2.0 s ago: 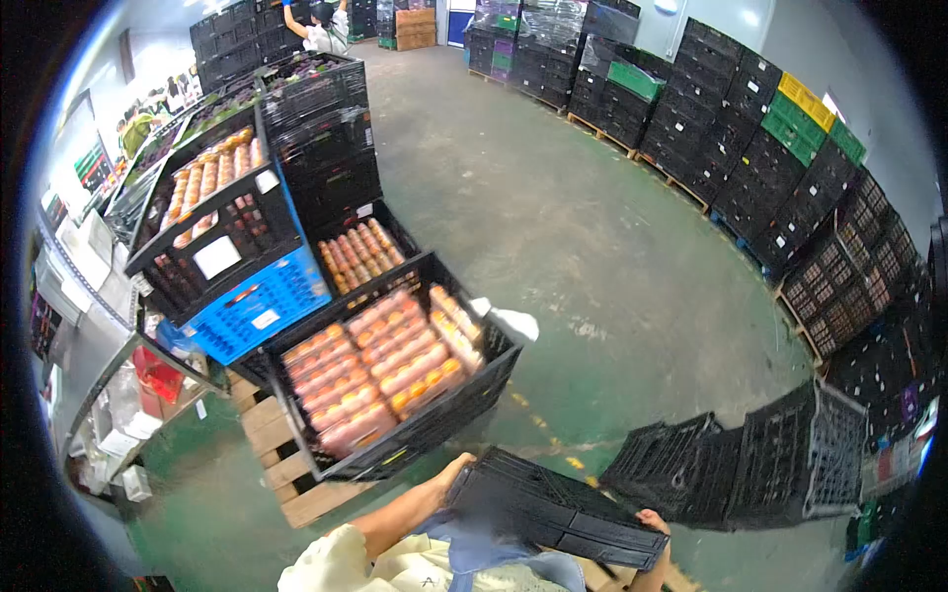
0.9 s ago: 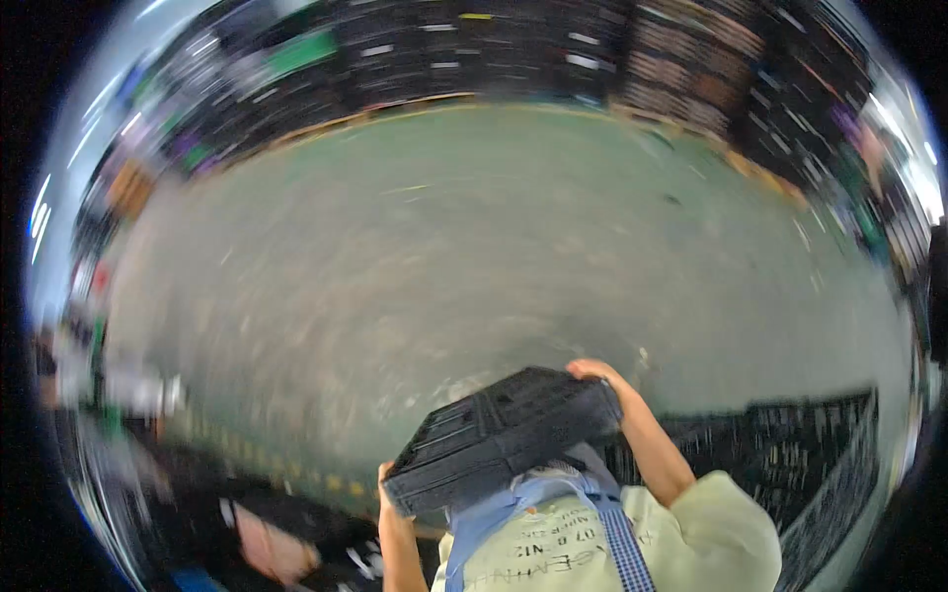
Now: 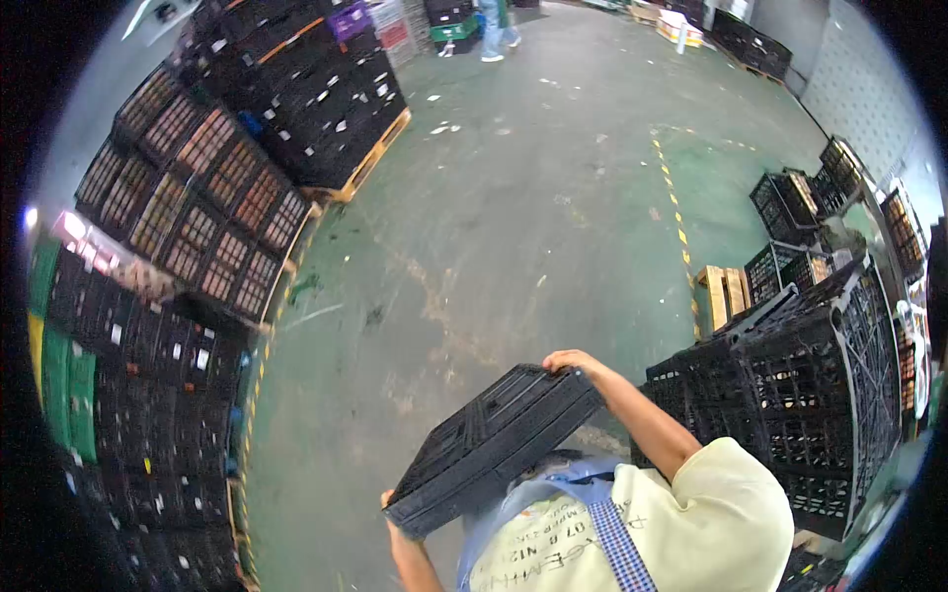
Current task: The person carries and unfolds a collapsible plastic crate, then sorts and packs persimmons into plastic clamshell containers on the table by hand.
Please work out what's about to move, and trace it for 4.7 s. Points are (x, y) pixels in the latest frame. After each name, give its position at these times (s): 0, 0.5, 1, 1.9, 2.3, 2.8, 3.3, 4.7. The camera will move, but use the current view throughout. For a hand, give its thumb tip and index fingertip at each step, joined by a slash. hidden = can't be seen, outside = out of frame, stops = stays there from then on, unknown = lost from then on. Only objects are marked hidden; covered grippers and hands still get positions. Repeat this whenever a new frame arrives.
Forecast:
black collapsible plastic crate: (493, 447) (558, 223) (627, 123) (702, 69) (730, 60) (766, 70) (800, 87) (892, 157)
left hand: (385, 491)/(409, 485) (466, 201)/(481, 210) (562, 105)/(574, 111) (669, 47)/(676, 56) (703, 39)/(708, 45) (741, 52)/(745, 56) (784, 69)/(787, 72) (890, 147)/(890, 150)
right hand: (554, 369)/(547, 368) (633, 231)/(629, 229) (679, 129)/(677, 131) (733, 83)/(731, 83) (756, 76)/(755, 75) (788, 83)/(787, 83) (817, 106)/(816, 106) (896, 171)/(897, 171)

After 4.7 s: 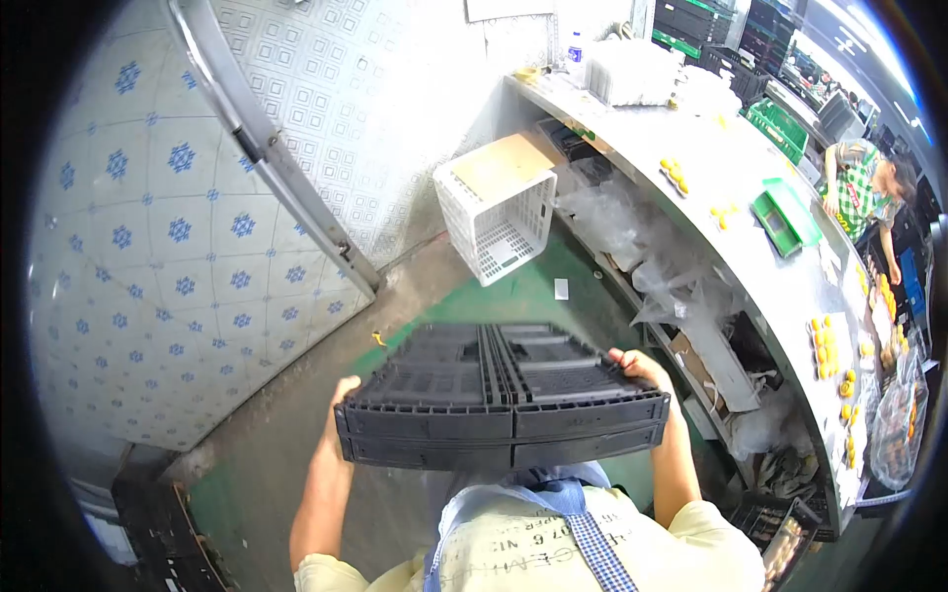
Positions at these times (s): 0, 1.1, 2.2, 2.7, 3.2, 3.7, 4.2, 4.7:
black collapsible plastic crate: (501, 394) (469, 134) (490, 154) (488, 165) (477, 171) (462, 126) (466, 136) (467, 122)
left hand: (353, 375)/(389, 379) (394, 112)/(417, 123) (440, 196)/(423, 202) (437, 205)/(427, 220) (423, 217)/(413, 233) (412, 149)/(401, 149) (415, 121)/(406, 113) (419, 127)/(403, 113)
right hand: (626, 370)/(628, 365) (502, 171)/(497, 178) (506, 144)/(501, 130) (504, 156)/(496, 148) (486, 161)/(479, 155) (455, 111)/(455, 105) (464, 146)/(464, 143) (480, 139)/(487, 140)

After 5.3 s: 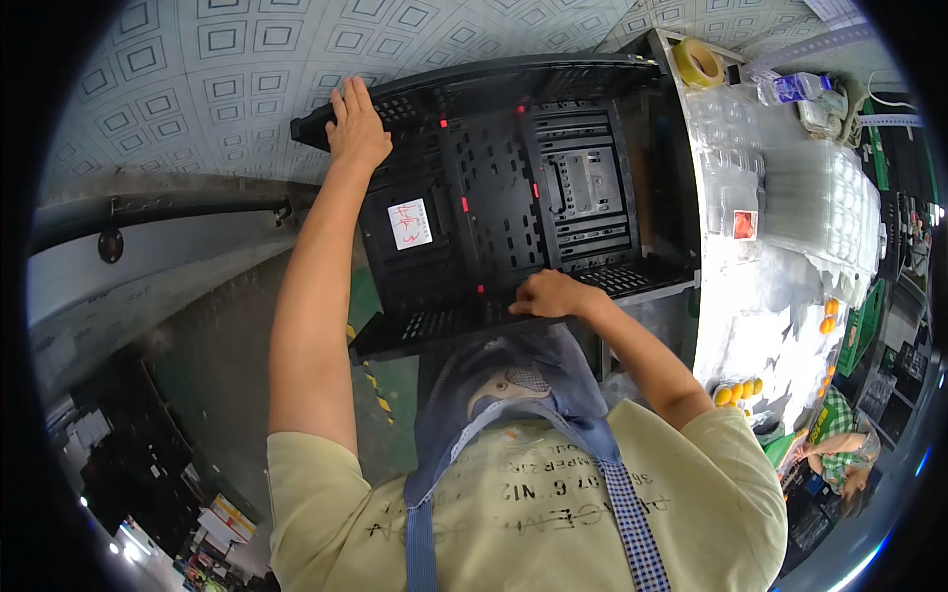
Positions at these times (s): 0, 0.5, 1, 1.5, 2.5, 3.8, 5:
left hand: (385, 132)/(355, 78) (382, 141)/(365, 91) (471, 246)/(478, 227) (487, 247)/(469, 238) (349, 254)/(327, 242) (327, 241)/(308, 250) (358, 223)/(361, 216)
right hand: (516, 309)/(524, 306) (536, 259)/(536, 252) (547, 265)/(543, 256) (545, 259)/(550, 254) (677, 207)/(698, 184) (679, 183)/(695, 170) (681, 239)/(686, 227)

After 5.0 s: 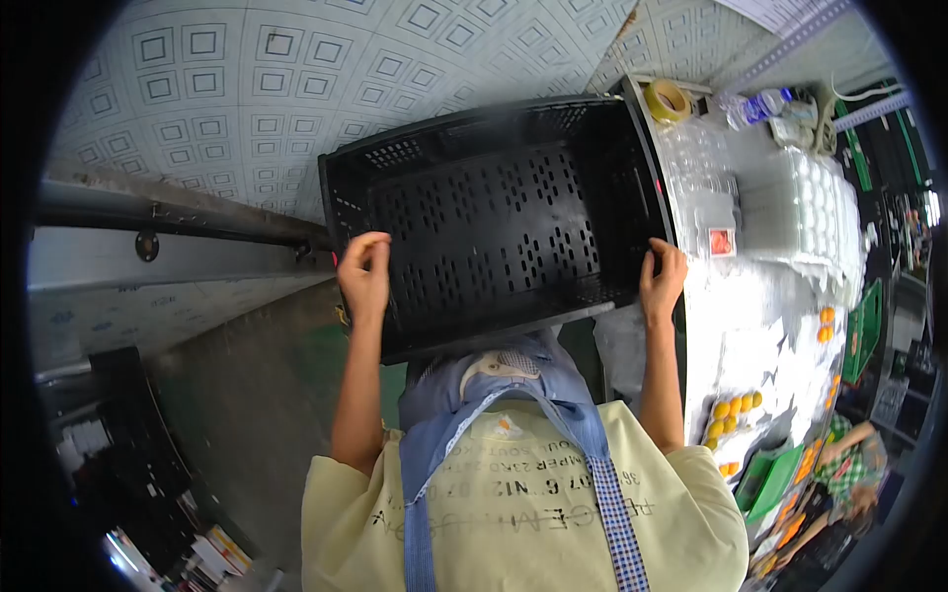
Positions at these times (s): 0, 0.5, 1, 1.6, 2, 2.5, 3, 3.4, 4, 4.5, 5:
left hand: (380, 243)/(383, 237) (513, 361)/(514, 352) (571, 457)/(578, 453) (601, 562)/(600, 557) (619, 575)/(619, 571) (680, 562)/(678, 560) (702, 553)/(699, 549) (707, 547)/(705, 544) (685, 551)/(684, 547) (677, 550)/(677, 548) (677, 550)/(678, 547)
right hand: (653, 253)/(656, 241) (576, 354)/(573, 349) (587, 448)/(588, 446) (608, 565)/(608, 561) (627, 576)/(627, 574) (685, 564)/(682, 562) (682, 585)/(682, 582) (676, 574)/(677, 571) (674, 575)/(677, 573) (693, 570)/(701, 567) (696, 574)/(699, 572)

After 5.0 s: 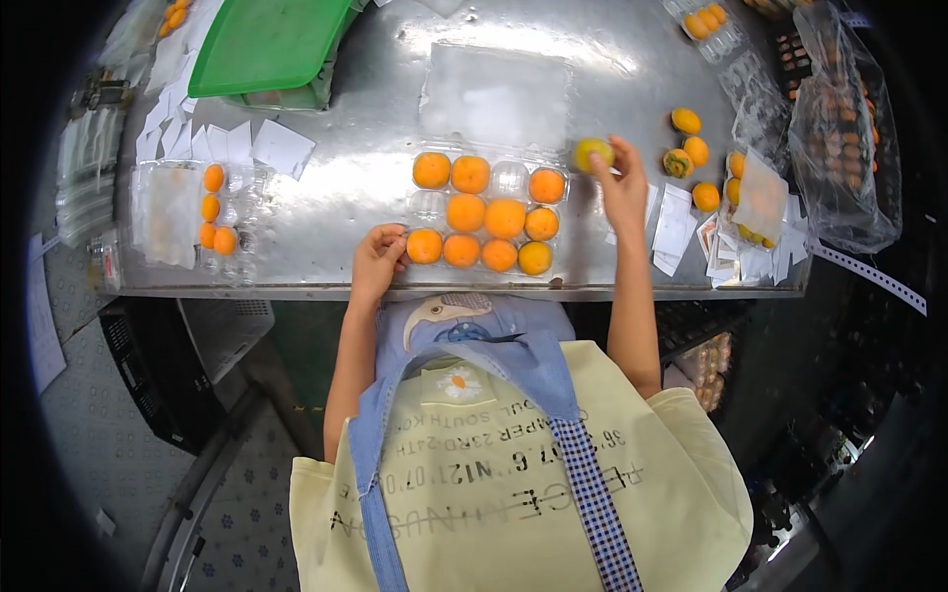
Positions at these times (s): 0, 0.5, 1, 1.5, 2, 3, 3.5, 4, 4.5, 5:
greenish-yellow persimmon: (592, 154) (612, 161) (616, 160) (627, 162) (621, 146) (114, 134) (169, 172) stops
right hand: (592, 157)/(607, 141) (617, 162)/(624, 146) (606, 175)/(633, 151) (615, 172)/(641, 154) (611, 158)/(624, 139) (99, 184)/(94, 152) (160, 181)/(148, 190) (161, 184)/(154, 185) (106, 161)/(101, 153) (171, 237)/(170, 215)

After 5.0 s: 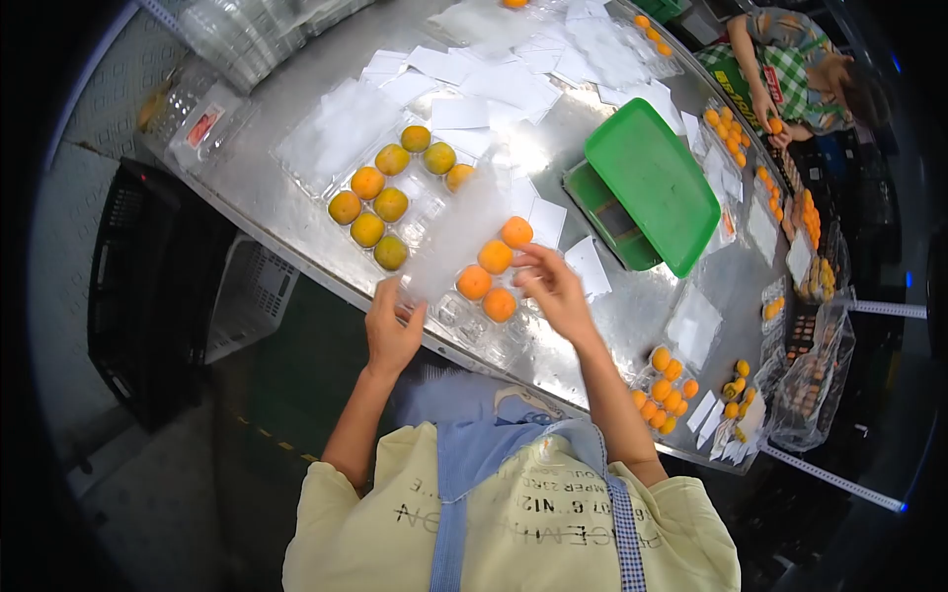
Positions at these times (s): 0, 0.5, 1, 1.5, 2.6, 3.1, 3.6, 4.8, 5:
clear clamshell with four orange persimmons: (481, 259) (496, 271) (501, 261) (483, 254) stops
orange persimmon: (690, 388) (690, 388) (690, 388) (690, 388) (690, 388) (703, 391) (699, 414) (694, 411) hidden
left hand: (422, 308)/(408, 279) (438, 181)/(446, 154) (442, 167)/(441, 139) (281, 181)/(278, 164) (636, 383)/(633, 371) (672, 394)/(680, 374) (704, 426)/(714, 408) (692, 418)/(691, 404) (693, 419)/(695, 403)
right hand: (521, 279)/(522, 249) (483, 297)/(488, 272) (475, 295)/(492, 258) (466, 311)/(473, 264) (698, 407)/(708, 393) (707, 400)/(715, 388) (714, 419)/(713, 409) (715, 416)/(726, 399) (706, 416)/(716, 394)

